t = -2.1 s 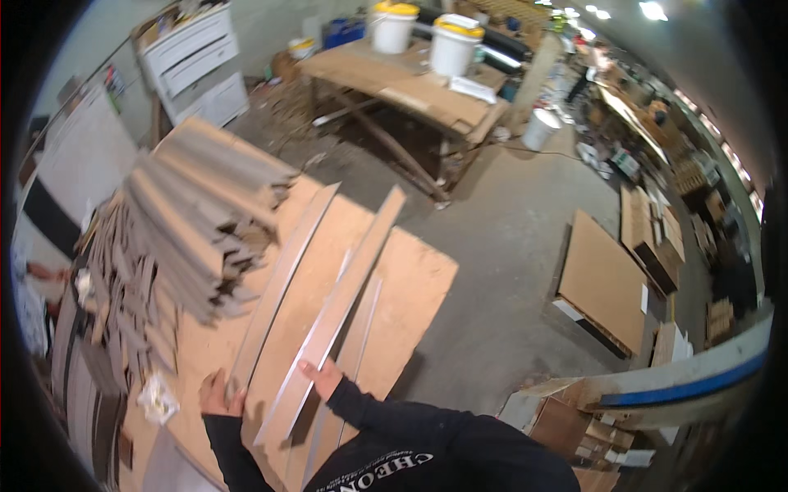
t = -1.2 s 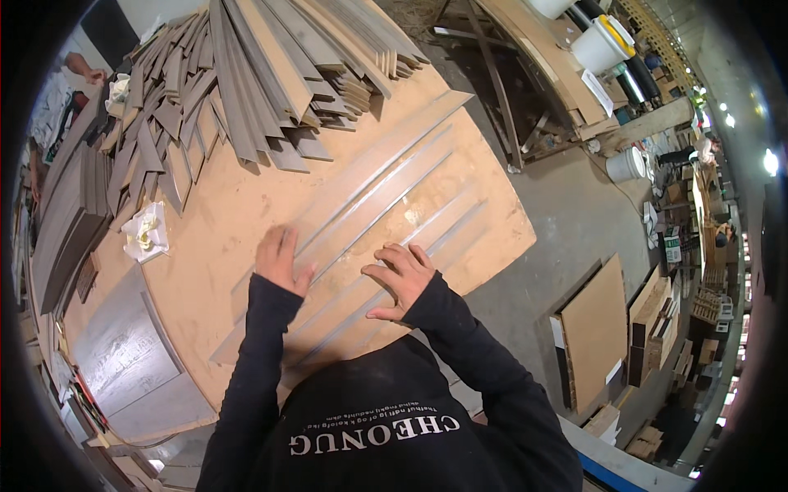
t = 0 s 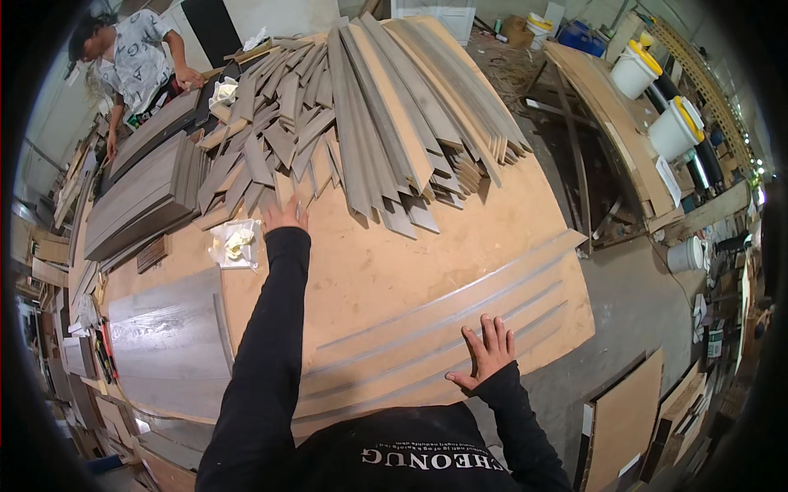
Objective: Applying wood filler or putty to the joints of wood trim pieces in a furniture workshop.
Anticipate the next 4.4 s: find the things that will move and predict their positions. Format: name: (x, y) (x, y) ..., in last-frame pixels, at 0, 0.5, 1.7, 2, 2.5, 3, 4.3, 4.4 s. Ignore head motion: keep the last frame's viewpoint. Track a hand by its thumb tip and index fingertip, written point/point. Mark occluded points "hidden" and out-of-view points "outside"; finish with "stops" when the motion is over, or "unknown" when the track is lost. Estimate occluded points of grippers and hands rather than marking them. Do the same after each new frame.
short mitered trim piece: (286, 191) (339, 287) (337, 292) (337, 292) (327, 309) (327, 318) (337, 316) (339, 319)
short mitered trim piece: hidden (339, 278) (295, 290) (295, 290) (295, 290) (286, 292) (329, 291) (329, 291)
short mitered trim piece: hidden hidden (291, 150) (294, 235) (307, 247) (315, 255) (316, 267) (316, 267)
short mitered trim piece: hidden hidden (277, 144) (276, 218) (284, 253) (289, 252) stops
left hand: (306, 216)/(292, 195) (322, 266)/(311, 238) (298, 158)/(294, 149) (282, 248)/(284, 210) (278, 268)/(276, 255) (284, 269)/(282, 246) (233, 243)/(229, 230) (230, 256)/(229, 243)
right hand: (450, 376)/(468, 330) (451, 375)/(469, 330) (458, 365)/(474, 328) (452, 358)/(466, 323) (350, 321)/(335, 286) (330, 312)/(317, 276) (330, 341)/(314, 298) (327, 341)/(315, 293)

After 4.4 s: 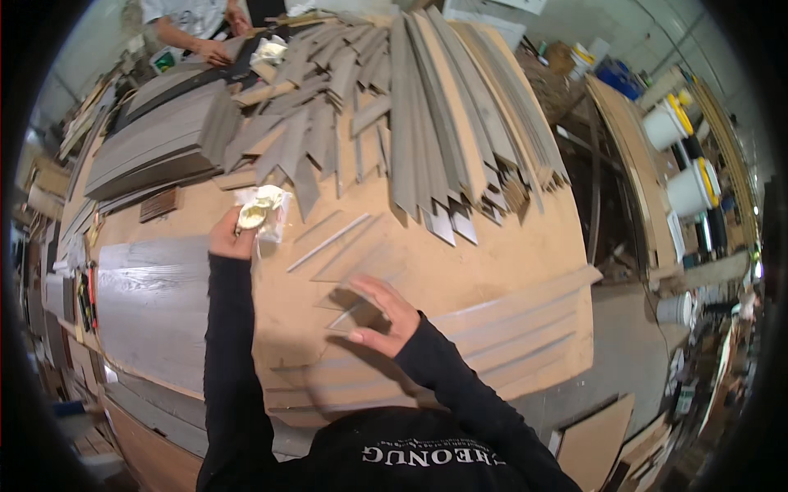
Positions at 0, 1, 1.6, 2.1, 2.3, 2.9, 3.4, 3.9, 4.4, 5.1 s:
bag of cream putty: (259, 209) (427, 325) (436, 326) (454, 390) (434, 419) (381, 430) (388, 430) (552, 374) (567, 345) (537, 345)
left hand: (254, 226)/(255, 211) (405, 330)/(398, 289) (409, 318)/(420, 298) (446, 439)/(433, 359) (434, 417)/(429, 390) (407, 463)/(384, 411) (406, 445)/(399, 419) (544, 382)/(555, 355) (570, 349)/(553, 318) (492, 327)/(528, 326)
right hand: (354, 336)/(352, 284) (398, 316)/(391, 294) (415, 341)/(414, 302) (416, 369)/(412, 353) (440, 405)/(414, 380) (404, 404)/(391, 385) (413, 394)/(393, 375) (538, 343)/(518, 332) (550, 352)/(551, 341) (569, 341)/(569, 326)

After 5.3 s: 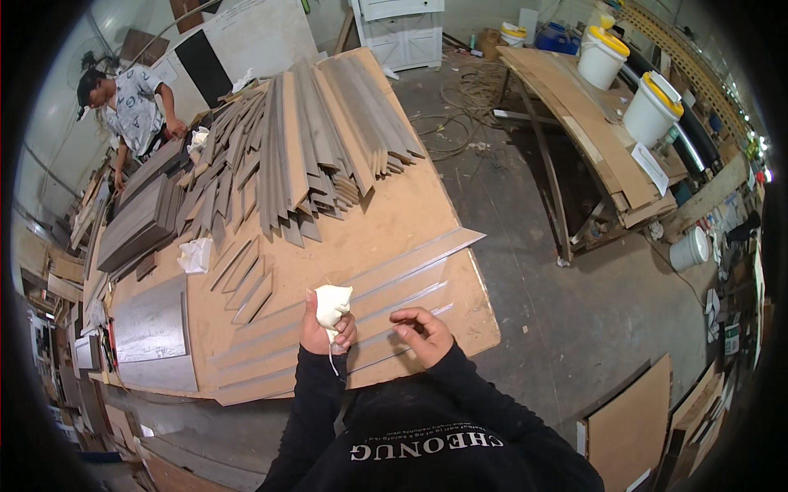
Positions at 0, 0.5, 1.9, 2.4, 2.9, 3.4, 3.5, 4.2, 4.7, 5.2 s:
bag of cream putty: (331, 306) (350, 316) (396, 339) (392, 339) (393, 343) stops
left hand: (299, 290)/(340, 302) (337, 300)/(352, 278) (399, 334)/(403, 322) (405, 340)/(394, 322) (408, 345)/(394, 327) stops
right hand: (399, 330)/(395, 317) (427, 312)/(423, 298) (428, 333)/(415, 315) (421, 336)/(422, 318) (425, 333)/(428, 319) (429, 330)/(435, 323) (429, 330)/(433, 323) (433, 329)/(433, 322) (443, 323)/(443, 319) (435, 332)/(424, 323)

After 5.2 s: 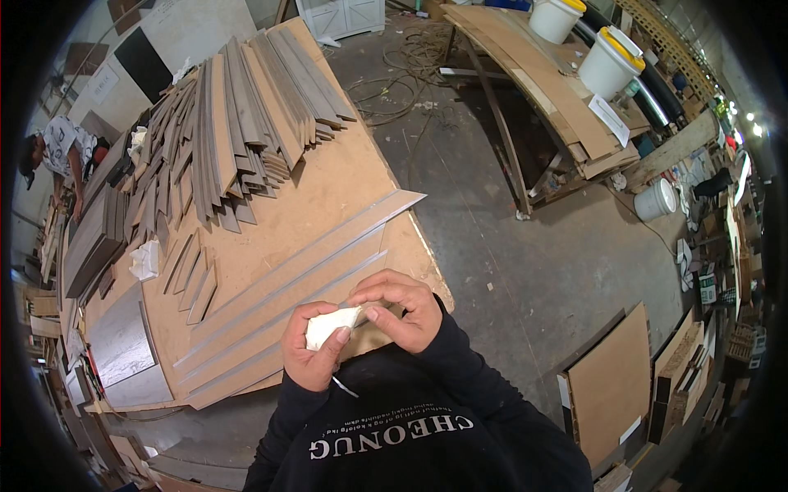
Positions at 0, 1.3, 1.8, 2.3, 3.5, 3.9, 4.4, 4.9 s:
bag of cream putty: (332, 327) (330, 338) (325, 339) (322, 338) (306, 322) (315, 323) (323, 324) (258, 323)
left hand: (346, 329)/(331, 312) (349, 344)/(337, 327) (343, 348)/(329, 334) (341, 348)/(324, 333) (318, 323)/(303, 314) (326, 326)/(311, 317) (326, 327)/(316, 318) (242, 311)/(252, 307)
right hand: (371, 311)/(357, 301) (380, 338)/(375, 331) (378, 349)/(373, 337) (377, 349)/(374, 339) (364, 327)/(351, 309) (367, 317)/(366, 310) (379, 316)/(378, 311) (475, 246)/(474, 243)

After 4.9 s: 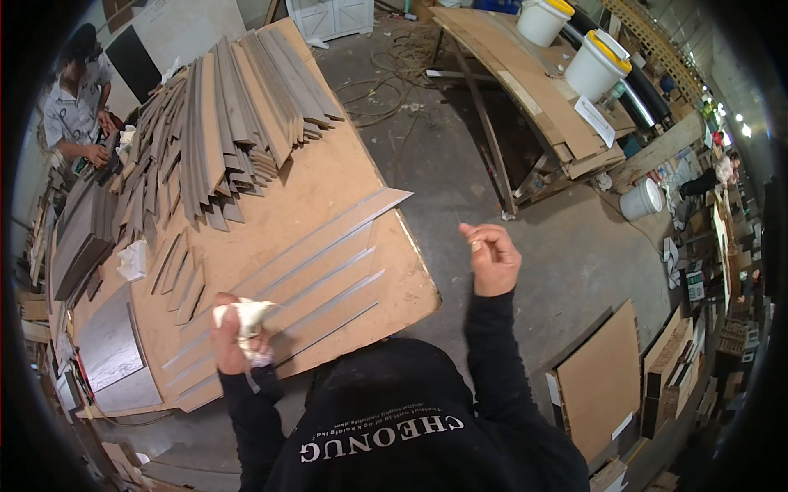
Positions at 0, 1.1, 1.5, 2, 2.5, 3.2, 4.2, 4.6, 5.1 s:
bag of cream putty: (248, 320) (335, 275) (343, 292) (339, 301) (333, 310) (287, 344) (348, 271) (403, 272) (433, 353)
left hand: (231, 308)/(240, 304) (329, 264)/(330, 259) (345, 283)/(344, 282) (341, 298)/(336, 295) (333, 307)/(332, 299) (288, 341)/(286, 334) (337, 310)/(310, 275) (332, 336)/(321, 311) (330, 350)/(337, 342)
right hand: (462, 242)/(461, 239) (428, 302)/(432, 277) (426, 306)/(432, 278) (427, 306)/(433, 277) (427, 304)/(433, 276) (434, 332)/(441, 304) (365, 276)/(342, 250) (408, 275)/(397, 245) (419, 361)/(436, 328)

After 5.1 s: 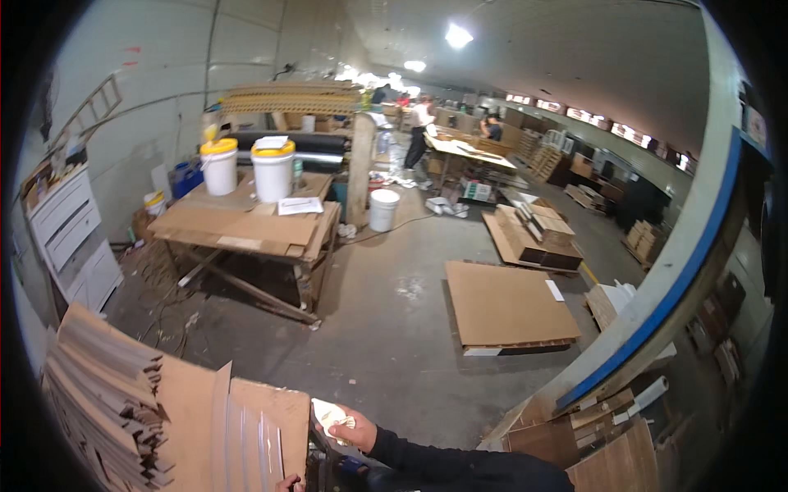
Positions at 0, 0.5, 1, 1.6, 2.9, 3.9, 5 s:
bag of cream putty: (331, 418) (408, 379) (506, 358) (489, 323) (426, 255) (345, 234) (292, 175)
left hand: (299, 484)/(297, 477) (338, 448)/(334, 441) (440, 383)/(436, 380) (413, 319)/(410, 319) (370, 252)/(365, 252) (338, 294)/(330, 296) (320, 302)/(313, 307)
right hand: (329, 429)/(316, 408) (405, 383)/(404, 366) (505, 359)/(504, 352) (486, 322)/(489, 322) (421, 252)/(422, 253) (343, 232)/(340, 235) (295, 172)/(285, 171)

